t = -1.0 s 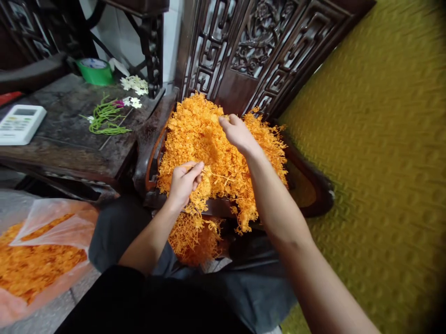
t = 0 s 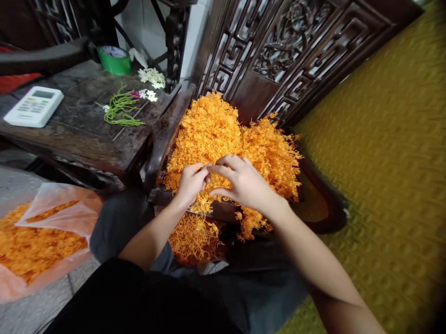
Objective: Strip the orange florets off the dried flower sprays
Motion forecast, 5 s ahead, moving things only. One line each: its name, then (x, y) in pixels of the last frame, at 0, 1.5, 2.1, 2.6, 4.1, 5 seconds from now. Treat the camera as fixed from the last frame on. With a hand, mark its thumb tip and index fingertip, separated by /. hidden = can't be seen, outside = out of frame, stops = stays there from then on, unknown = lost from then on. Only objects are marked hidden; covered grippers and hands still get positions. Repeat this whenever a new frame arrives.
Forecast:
orange dried flower spray: (203, 195) (213, 189) (210, 200) (215, 201) (235, 186) (273, 201)
left hand: (212, 164)/(208, 175) (210, 156)/(206, 167) (211, 161)/(208, 164) (218, 163)/(217, 168) (226, 193)/(230, 190) (241, 203)/(249, 197)
right hand: (212, 185)/(210, 167) (262, 165)/(269, 161) (221, 143)/(223, 141) (250, 167)/(251, 165) (245, 189)/(260, 170) (266, 206)/(262, 175)

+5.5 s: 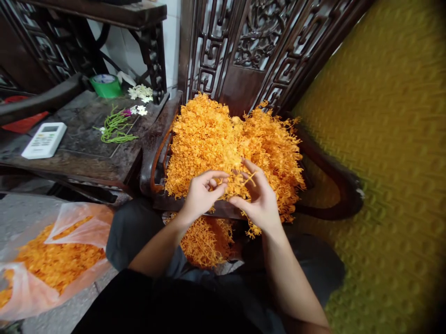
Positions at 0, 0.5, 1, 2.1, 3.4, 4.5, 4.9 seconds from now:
orange dried flower spray: (236, 183) (220, 189) (232, 180) (208, 192) (212, 191) (219, 192) (214, 194)
left hand: (228, 185)/(226, 178) (219, 174)/(215, 172) (209, 176)/(207, 174) (208, 162)/(204, 170) (219, 176)/(211, 183) (220, 179)/(214, 186) (216, 181)/(206, 186)
right hand: (228, 200)/(245, 162) (241, 197)/(233, 200) (280, 166)/(281, 169) (213, 217)/(220, 179) (222, 190)/(218, 187) (250, 166)/(240, 164) (279, 146)/(274, 161)

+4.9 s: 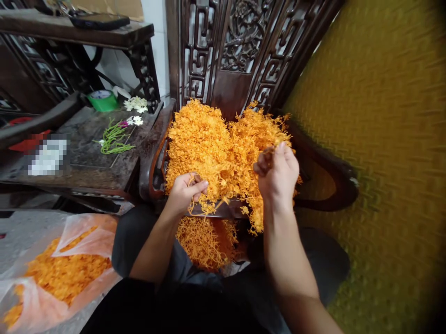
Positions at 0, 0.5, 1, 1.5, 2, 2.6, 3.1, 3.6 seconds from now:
orange dried flower spray: (210, 194) (204, 197) (199, 208) (203, 200) (204, 199) (195, 199) (200, 207) (204, 205)
left hand: (211, 182)/(202, 187) (210, 181)/(201, 186) (206, 190)/(197, 192) (207, 182)/(199, 187) (209, 186)/(199, 188) (201, 185)/(193, 186) (204, 191)/(196, 192) (210, 192)/(201, 197)
right hand: (265, 144)/(264, 158) (225, 154)/(221, 150) (240, 138)/(239, 146) (203, 167)/(207, 169) (216, 165)/(211, 150) (236, 143)/(242, 150) (217, 160)/(215, 161) (207, 173)/(202, 169)

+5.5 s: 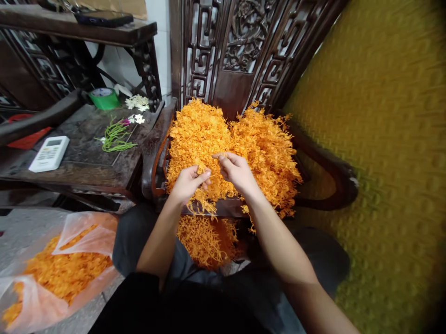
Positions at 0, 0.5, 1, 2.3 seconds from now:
orange dried flower spray: (203, 191) (206, 189) (209, 185) (214, 186)
left hand: (214, 173)/(209, 176) (204, 179)/(199, 189) (207, 176)/(204, 175) (216, 184)/(202, 194)
right hand: (217, 157)/(213, 163) (201, 166)/(206, 172) (217, 163)/(224, 165) (222, 161)/(227, 163)

